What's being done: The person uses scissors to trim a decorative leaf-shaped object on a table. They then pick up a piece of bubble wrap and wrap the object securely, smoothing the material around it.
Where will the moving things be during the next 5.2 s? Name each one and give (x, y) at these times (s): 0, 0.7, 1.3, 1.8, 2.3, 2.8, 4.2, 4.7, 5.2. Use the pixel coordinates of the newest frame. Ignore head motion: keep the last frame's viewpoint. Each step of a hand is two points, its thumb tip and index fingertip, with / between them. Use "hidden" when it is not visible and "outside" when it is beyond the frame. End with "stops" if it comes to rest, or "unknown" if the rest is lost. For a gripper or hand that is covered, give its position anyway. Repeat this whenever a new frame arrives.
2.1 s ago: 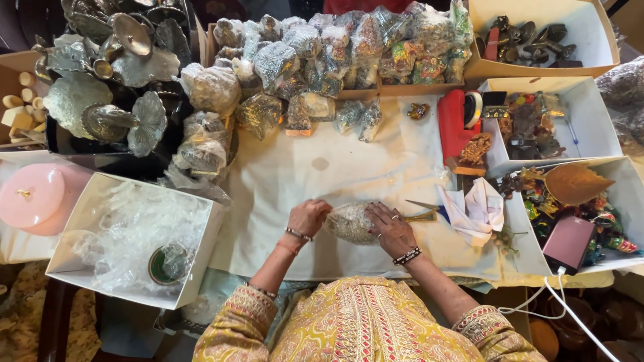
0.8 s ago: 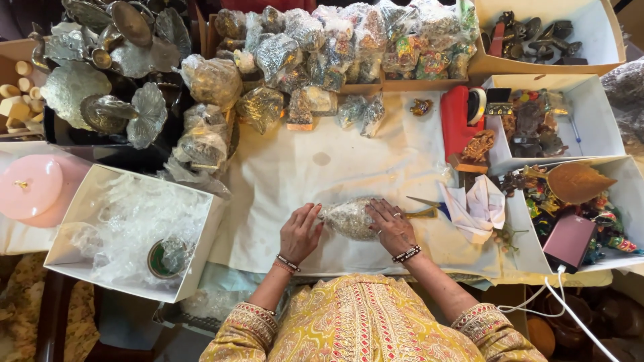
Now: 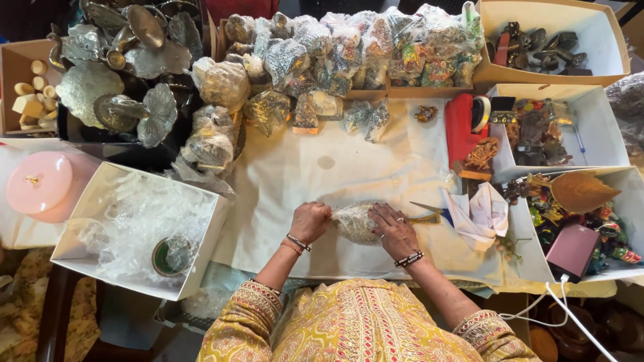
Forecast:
clear bubble wrap sheet: (354, 222) (353, 221) (365, 222) (362, 222) (362, 219) (369, 216) (373, 220) (375, 220) (368, 219)
left hand: (327, 218)/(326, 219) (332, 232)/(331, 224) (361, 229)/(358, 223) (360, 231)/(357, 213) (362, 226)/(355, 214) (361, 228)/(355, 222) (382, 245)/(386, 224) (386, 224)/(386, 220) (383, 232)/(383, 228)
right hand: (374, 231)/(370, 211) (374, 231)/(371, 211) (376, 230)/(372, 217) (373, 225)/(370, 215) (372, 222)/(369, 217) (372, 236)/(368, 223) (411, 221)/(408, 211) (407, 245)/(408, 243) (393, 232)/(395, 221)

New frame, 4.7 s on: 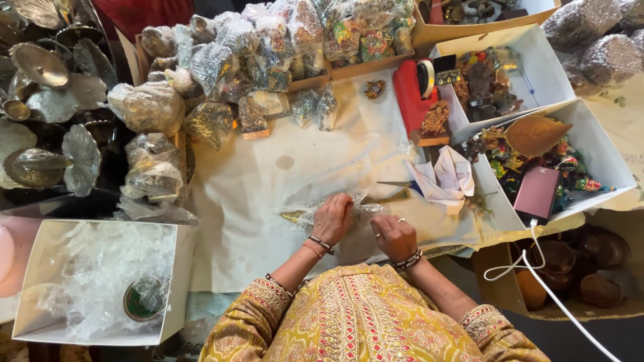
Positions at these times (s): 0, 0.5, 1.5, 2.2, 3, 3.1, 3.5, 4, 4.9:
leaf-shaped metal dish: (332, 210) (328, 210) (328, 210) (329, 207) (335, 207) (335, 206) (335, 203) (323, 181) (318, 186)
clear bubble wrap sheet: (340, 205) (334, 205) (335, 204) (333, 204) (340, 208) (341, 207) (337, 201) (325, 181) (318, 187)
left hand: (351, 206)/(349, 203) (349, 215)/(349, 212) (358, 207)/(358, 202) (349, 224)/(354, 213) (336, 230)/(336, 209) (335, 230)/(336, 211) (334, 229)/(333, 208) (325, 210)/(323, 190) (293, 196)/(296, 185)
right hand: (376, 222)/(376, 220) (361, 212)/(361, 200) (360, 220)/(361, 197) (363, 214)/(356, 199) (364, 212)/(355, 197) (362, 215)/(355, 198) (347, 225)/(340, 202) (340, 203)/(331, 183) (337, 204)/(329, 183)

